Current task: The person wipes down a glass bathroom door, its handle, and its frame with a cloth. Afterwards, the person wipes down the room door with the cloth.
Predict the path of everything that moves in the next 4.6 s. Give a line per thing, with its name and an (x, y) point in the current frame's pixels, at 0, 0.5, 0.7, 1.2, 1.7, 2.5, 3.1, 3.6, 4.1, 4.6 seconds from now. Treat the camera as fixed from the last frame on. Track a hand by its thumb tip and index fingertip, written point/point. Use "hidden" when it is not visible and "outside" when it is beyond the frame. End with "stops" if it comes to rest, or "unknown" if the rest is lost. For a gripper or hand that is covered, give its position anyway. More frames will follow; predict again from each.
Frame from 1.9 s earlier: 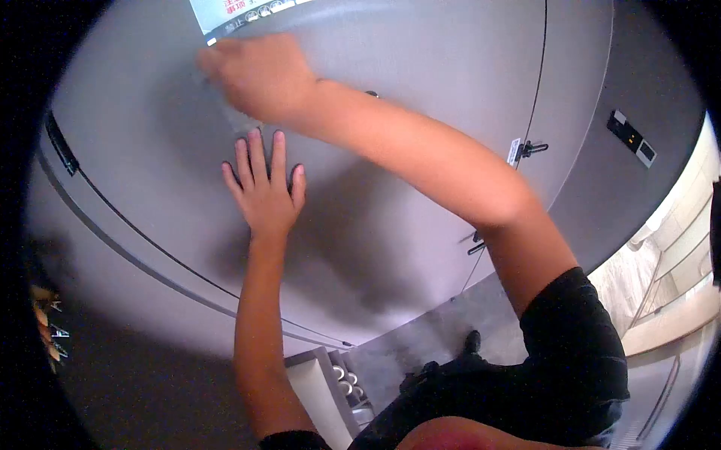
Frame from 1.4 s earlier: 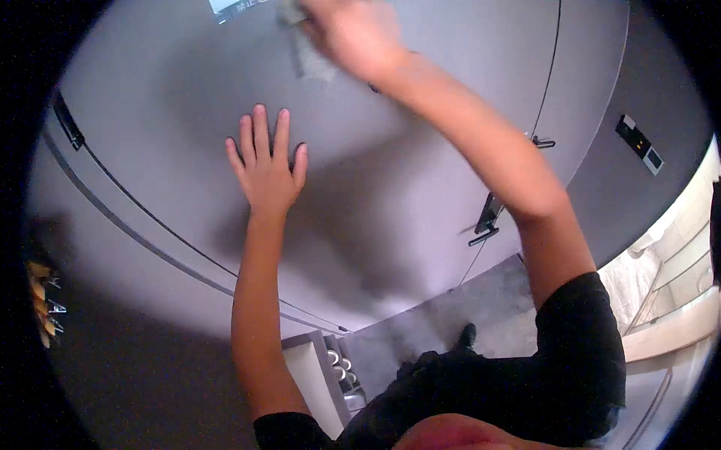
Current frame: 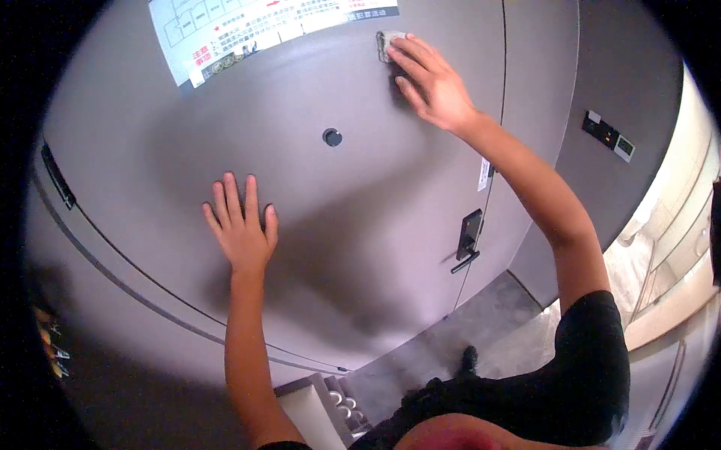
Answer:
small gray cloth: (393, 46) (293, 69) (209, 129) (230, 126) (352, 59) (305, 152) (290, 122) (274, 91) (293, 92) (268, 129)
left hand: (267, 208)/(251, 178) (258, 230)/(240, 203) stops
right hand: (404, 79)/(390, 50) (297, 123)/(277, 80) (222, 184)/(193, 143) (244, 175)/(215, 142) (363, 105)/(346, 69) (318, 208)/(291, 174) (310, 179)/(280, 139) (293, 127)/(263, 82) (323, 133)/(288, 113) (314, 135)/(268, 138)

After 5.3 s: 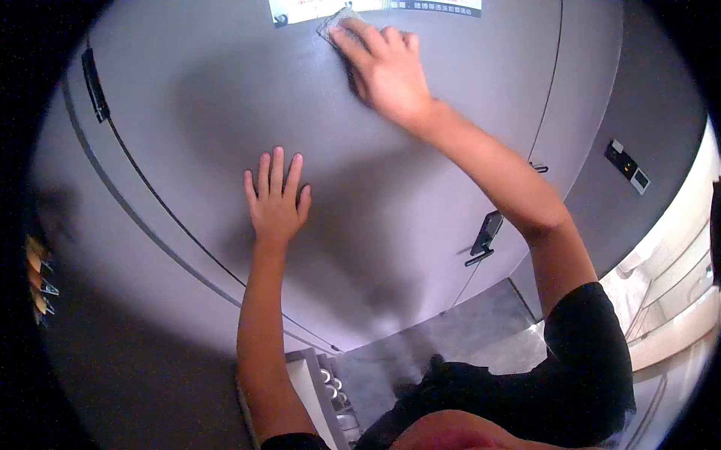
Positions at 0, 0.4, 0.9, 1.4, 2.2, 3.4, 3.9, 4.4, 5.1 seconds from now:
small gray cloth: (341, 27) (295, 91) (322, 61) (331, 35) (309, 46) hidden (231, 58) (225, 68) (218, 81)
left hand: (304, 185)/(297, 155) (303, 189)/(296, 158) (304, 196)/(299, 165) (250, 202)/(241, 171) (203, 227)/(183, 204) (203, 228)/(183, 205) (202, 231)/(180, 210) (204, 231)/(183, 210) (208, 231)/(185, 211)
right hand: (359, 61)/(334, 32) (319, 105)/(297, 88) (333, 91)/(323, 61) (331, 72)/(331, 30) (314, 73)/(306, 30) (131, 152)/(118, 126) (230, 89)/(222, 48) (130, 158)/(120, 132) (215, 114)/(207, 82)

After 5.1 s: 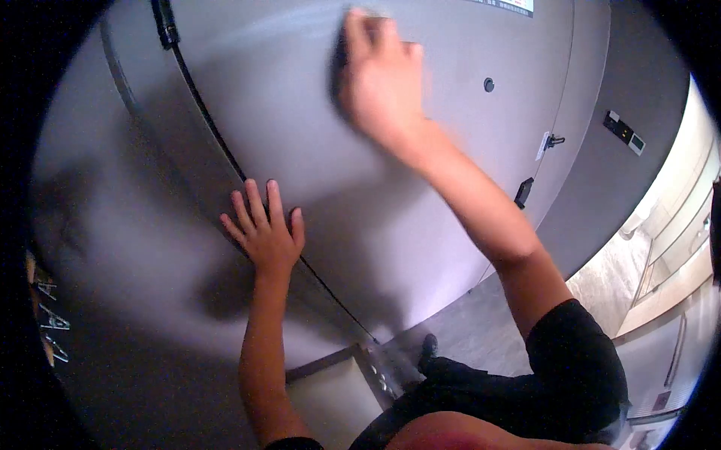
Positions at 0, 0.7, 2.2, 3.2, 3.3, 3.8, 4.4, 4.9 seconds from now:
small gray cloth: (370, 22) (466, 26) (325, 31) (526, 25) (503, 19) (480, 24) (487, 19) (555, 43)
left hand: (294, 207)/(269, 181) (288, 211)/(268, 181) (294, 208)/(271, 178) (410, 141)/(405, 107) (409, 143)/(402, 109) (409, 141)/(398, 109) (405, 142)/(396, 110) (398, 146)/(394, 111)
right hand: (353, 57)/(355, 20) (453, 51)/(459, 16) (329, 69)/(319, 29) (517, 41)/(525, 16) (489, 40)/(499, 12) (479, 50)/(476, 21) (478, 45)/(485, 19) (546, 57)/(552, 38)

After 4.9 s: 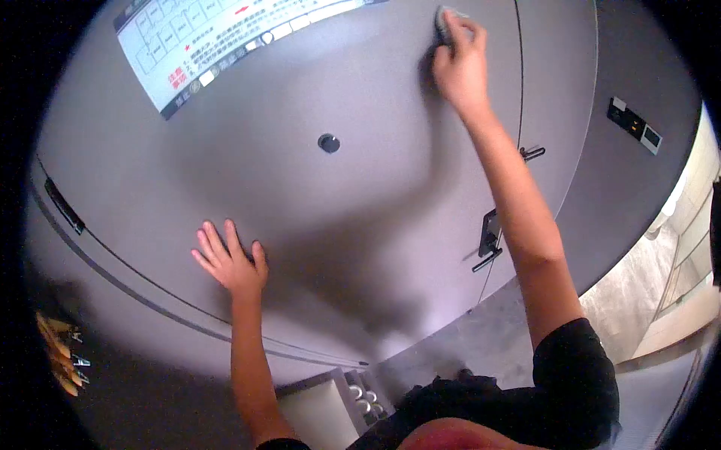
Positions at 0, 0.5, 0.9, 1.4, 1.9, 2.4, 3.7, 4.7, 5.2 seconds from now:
small gray cloth: (451, 22) (203, 136) (376, 45) (150, 210) (188, 173) (141, 213) (117, 245) (124, 256) (96, 225)
left hand: (251, 241)/(226, 219) (250, 246)/(228, 223) (250, 254)/(229, 232) (247, 276)/(230, 257) (215, 291)/(193, 276) (212, 297)/(194, 282) (211, 296)/(194, 281) (216, 291)/(198, 275) (214, 292)/(197, 275)
right hand: (442, 53)/(442, 16) (225, 182)/(196, 148) (362, 78)/(362, 34) (173, 231)/(146, 210) (196, 205)/(178, 170) (161, 240)/(135, 214) (136, 262)/(115, 250) (141, 258)/(126, 263) (115, 223)/(94, 230)

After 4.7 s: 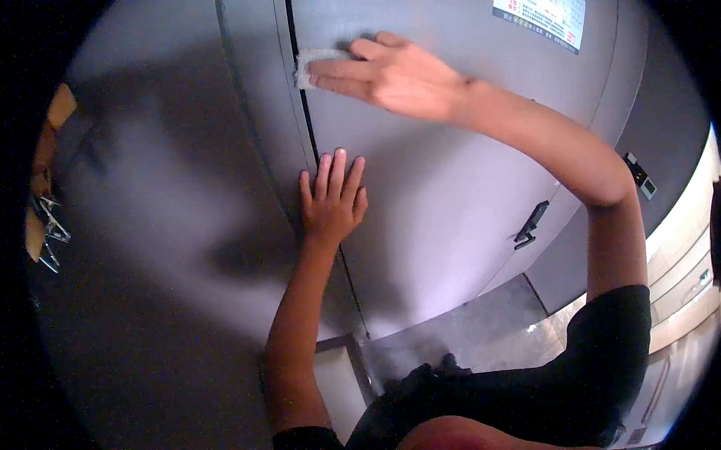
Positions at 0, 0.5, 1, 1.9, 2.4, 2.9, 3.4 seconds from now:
small gray cloth: (321, 69) (320, 1) (341, 41) (352, 91) (460, 36) (448, 78) (452, 89)
left hand: (361, 189)/(359, 160) (361, 189)/(359, 159) (360, 190)/(358, 159) (366, 187)/(367, 158) (449, 129)/(452, 96) unknown
right hand: (358, 86)/(315, 78) (357, 23)/(312, 2) (384, 77)/(343, 46) (384, 116)/(349, 96) (490, 50)/(484, 12) (481, 90)/(463, 57) (503, 73)/(503, 43)

